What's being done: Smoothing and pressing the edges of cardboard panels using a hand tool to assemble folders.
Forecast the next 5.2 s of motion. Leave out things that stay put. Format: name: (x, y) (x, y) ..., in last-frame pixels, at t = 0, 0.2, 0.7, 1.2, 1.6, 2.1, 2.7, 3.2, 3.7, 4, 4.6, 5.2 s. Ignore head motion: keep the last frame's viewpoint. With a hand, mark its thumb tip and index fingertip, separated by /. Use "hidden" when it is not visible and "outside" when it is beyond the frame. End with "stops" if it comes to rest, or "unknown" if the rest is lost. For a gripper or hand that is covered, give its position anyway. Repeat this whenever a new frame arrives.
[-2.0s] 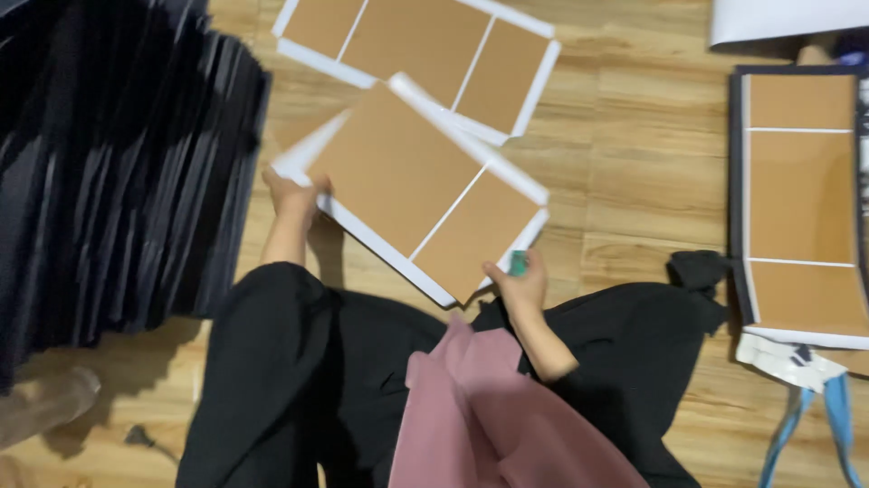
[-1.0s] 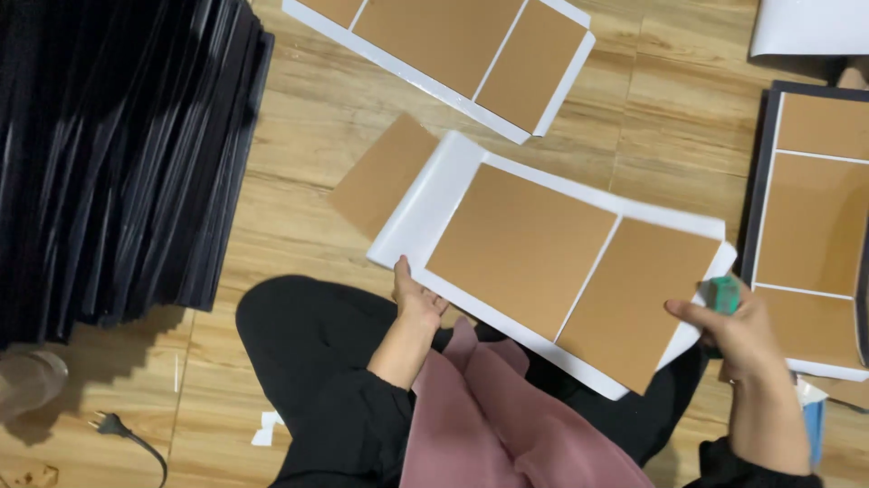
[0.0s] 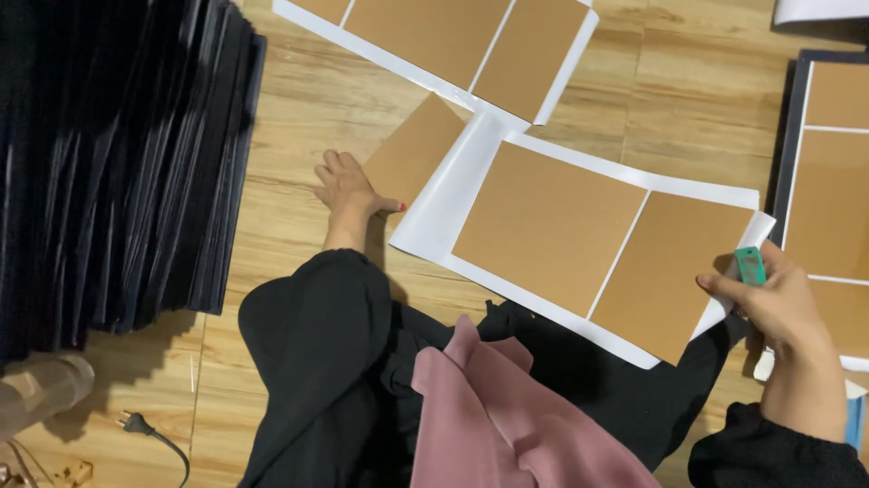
three-panel cardboard folder cover: (550, 228) (554, 229) (583, 244) (468, 154) (426, 180) (410, 168) (397, 171) (374, 181) (377, 182) (378, 183) (374, 175) (449, 200)
green hand tool: (750, 267) (760, 269) (812, 282) (671, 220) (560, 249) (548, 215) (518, 255) (470, 195) (464, 192) (519, 233) (497, 189) (558, 178)
left hand: (406, 208)/(346, 164) (391, 196)/(375, 181) (462, 225)/(423, 207) (315, 140)/(274, 93) (399, 134)/(415, 71) (450, 177)/(495, 134) (445, 186)/(471, 159) (436, 193)/(448, 171) (438, 186)/(444, 173) (441, 180)/(444, 171) (440, 157)/(442, 141) (368, 92)/(370, 85)
right hand: (700, 278)/(729, 270) (709, 280)/(734, 270) (754, 290)/(784, 288) (619, 224)/(638, 232) (525, 254)/(561, 235) (539, 225)/(548, 204) (510, 264)/(509, 220) (475, 198)/(475, 189) (472, 195)/(473, 189) (531, 242)/(531, 226) (493, 211)/(505, 189) (558, 199)/(560, 179)

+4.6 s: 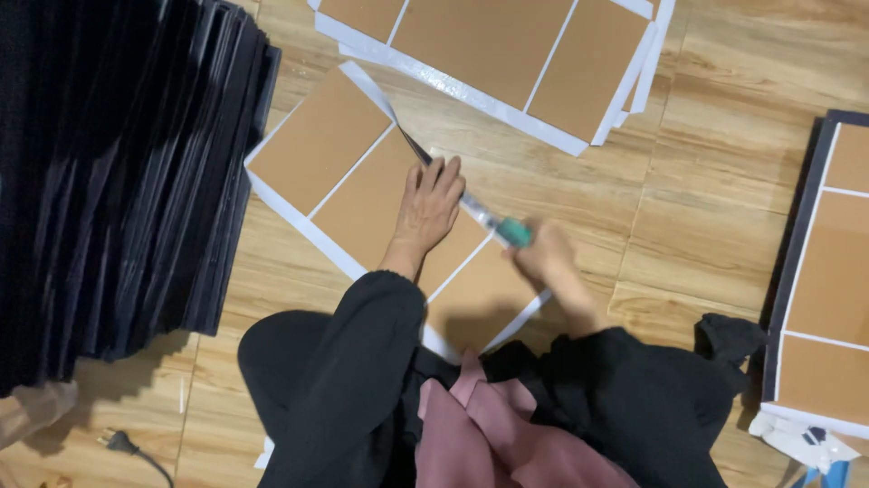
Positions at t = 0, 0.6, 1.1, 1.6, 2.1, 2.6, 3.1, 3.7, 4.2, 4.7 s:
three-panel cardboard folder cover: (388, 210) (462, 238) (464, 244) (457, 241) (448, 241) (448, 241) (435, 238) (438, 240) (449, 246) (451, 239)
green hand tool: (513, 232) (576, 225) (571, 236) (478, 173) (461, 157) (448, 186) (407, 133) (380, 134) (477, 186) (432, 157)
left hand: (458, 197)/(462, 181) (387, 120)/(388, 112) (431, 202)/(454, 165) (428, 197)/(442, 165) (417, 192)/(430, 158) (409, 192)/(421, 164) (408, 188)/(416, 164) (410, 189)/(414, 175) (413, 187)/(433, 164) (408, 188)/(414, 156)
right hand: (507, 254)/(520, 231) (575, 247)/(577, 225) (568, 256)/(576, 232) (478, 177)/(475, 164) (460, 162)/(467, 149) (455, 190)/(463, 186) (406, 143)/(416, 130) (389, 138)/(391, 128) (481, 190)/(486, 178) (435, 160)/(441, 152)

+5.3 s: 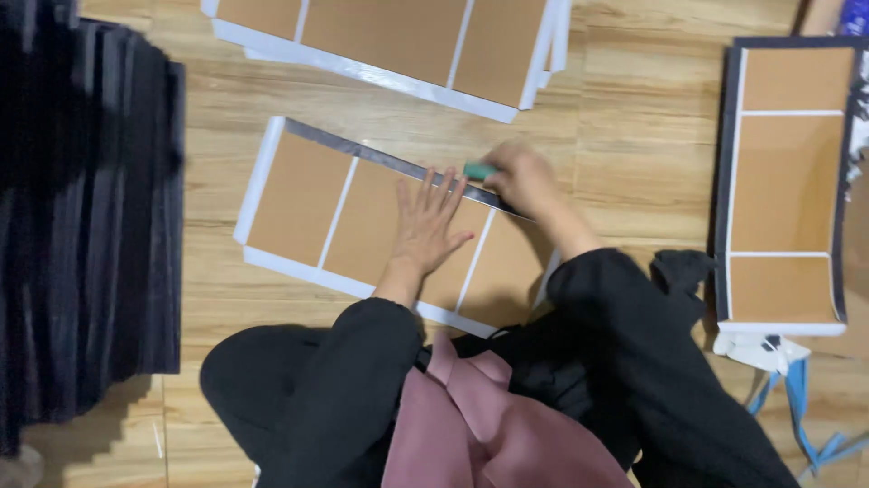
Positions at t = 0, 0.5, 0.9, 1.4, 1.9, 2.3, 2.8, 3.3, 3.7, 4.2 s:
three-panel cardboard folder cover: (401, 230) (405, 233) (411, 239) (396, 245) (477, 116) (368, 210) (374, 222) (373, 228) (375, 244) (365, 251)
green hand tool: (478, 172) (472, 186) (508, 207) (641, 232) (570, 241) (569, 213) (532, 198) (511, 200) (506, 227) (499, 259)
left hand: (473, 234)/(464, 179) (480, 254)/(457, 177) (478, 270)/(458, 178) (451, 246)/(450, 183) (413, 70)/(363, 29) (329, 257)/(261, 263) (406, 215)/(426, 131) (419, 228)/(464, 160) (389, 225)/(403, 171) (417, 253)/(407, 196)
right hand: (483, 179)/(485, 163) (477, 184)/(480, 181) (511, 207)/(512, 198) (653, 221)/(644, 210) (572, 220)/(560, 197) (571, 193)/(541, 199) (510, 219)/(528, 195) (510, 224)/(508, 191) (507, 244)/(501, 216) (503, 265)/(494, 241)

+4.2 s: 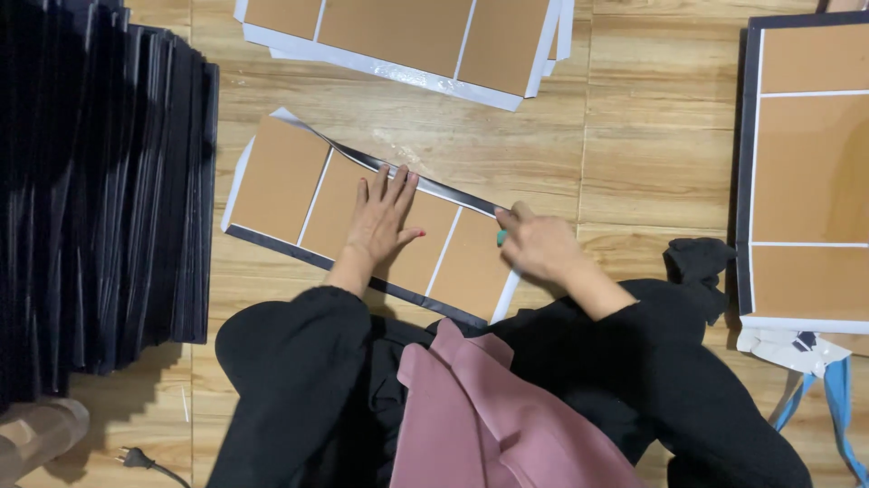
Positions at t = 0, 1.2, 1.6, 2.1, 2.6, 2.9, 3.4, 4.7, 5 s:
three-panel cardboard folder cover: (373, 228) (378, 224) (379, 223) (379, 224) (375, 218) (377, 220) (374, 225) (352, 219) (362, 218)
green hand tool: (502, 237) (522, 234) (437, 184) (440, 182) (436, 180) (436, 181) (436, 181) (329, 141) (380, 161)
left hand: (424, 233)/(415, 177) (426, 233)/(415, 179) (325, 151)/(326, 132) (276, 133)/(270, 108) (263, 130)/(253, 110) (262, 132)/(258, 126) (313, 164)/(329, 137) (298, 149)/(297, 156) (300, 149)/(300, 155)
right hand: (506, 242)/(498, 220) (521, 238)/(521, 225) (437, 192)/(439, 177) (439, 188)/(442, 177) (435, 184)/(436, 175) (434, 185)/(436, 176) (438, 190)/(438, 176) (330, 147)/(335, 137) (385, 165)/(382, 154)

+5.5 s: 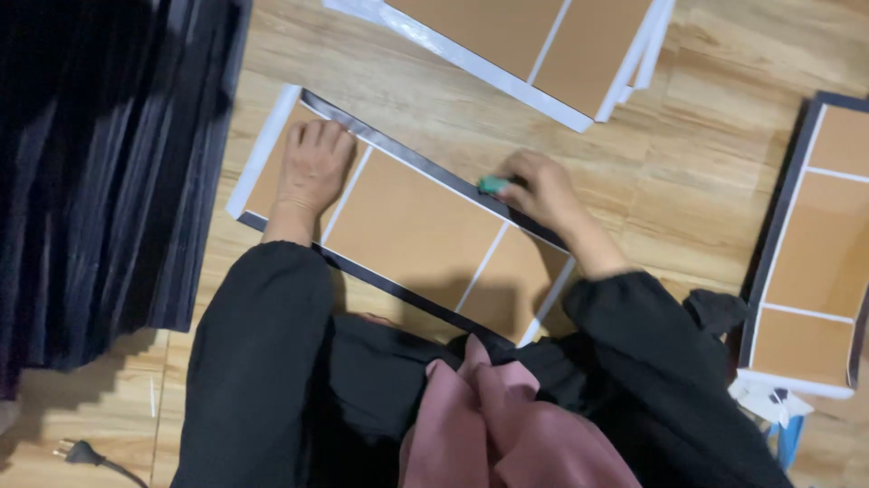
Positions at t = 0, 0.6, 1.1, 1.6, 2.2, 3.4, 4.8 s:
three-panel cardboard folder cover: (414, 228) (417, 227) (388, 227) (395, 227) (415, 237) (386, 219) (387, 227)
green hand tool: (493, 186) (568, 252) (308, 61) (328, 126) (602, 277) (539, 265) (531, 264)
left hand: (352, 141)/(342, 146) (342, 160)/(355, 139) (326, 165)/(342, 137) (326, 166)/(334, 142) (437, 252)/(460, 170) (515, 220)/(540, 213) (504, 247)/(537, 213)
right hand: (495, 191)/(500, 178) (568, 255)/(572, 244) (305, 75)/(311, 52) (335, 125)/(336, 116) (610, 265)/(599, 253) (530, 274)/(542, 236) (534, 275)/(537, 264)

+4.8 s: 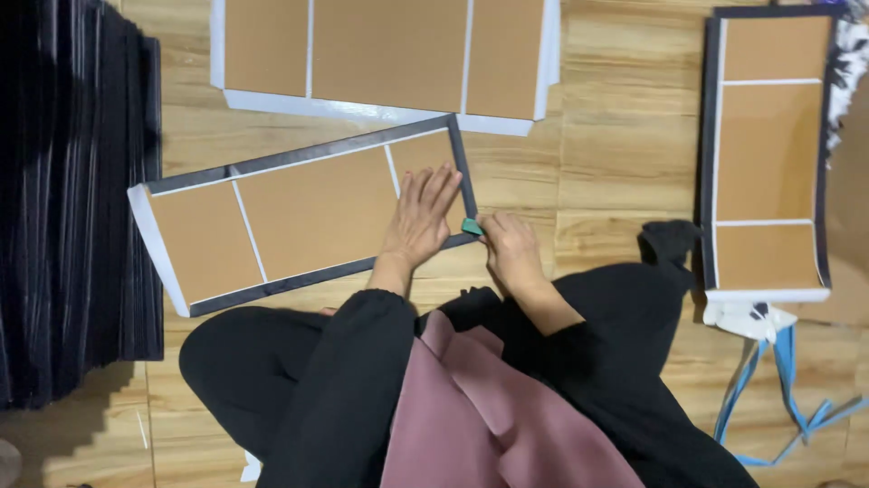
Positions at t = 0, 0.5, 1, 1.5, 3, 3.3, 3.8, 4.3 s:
three-panel cardboard folder cover: (323, 217) (326, 217) (346, 252) (469, 165) (355, 227) stops
green hand tool: (472, 228) (511, 250) (560, 236) (584, 264) (488, 152) (499, 209) (506, 261) (493, 253)
left hand: (442, 216)/(460, 175) (463, 195)/(474, 191) (421, 177)/(417, 189) (37, 179)/outside (480, 216)/(493, 192) (475, 214)/(492, 193) (472, 216)/(492, 185) (471, 212)/(463, 152)
right hand: (478, 237)/(478, 227) (507, 264)/(515, 247) (571, 223)/(564, 209) (649, 210)/(595, 218) (489, 159)/(493, 144) (499, 217)/(500, 207) (504, 265)/(511, 256) (493, 256)/(497, 248)

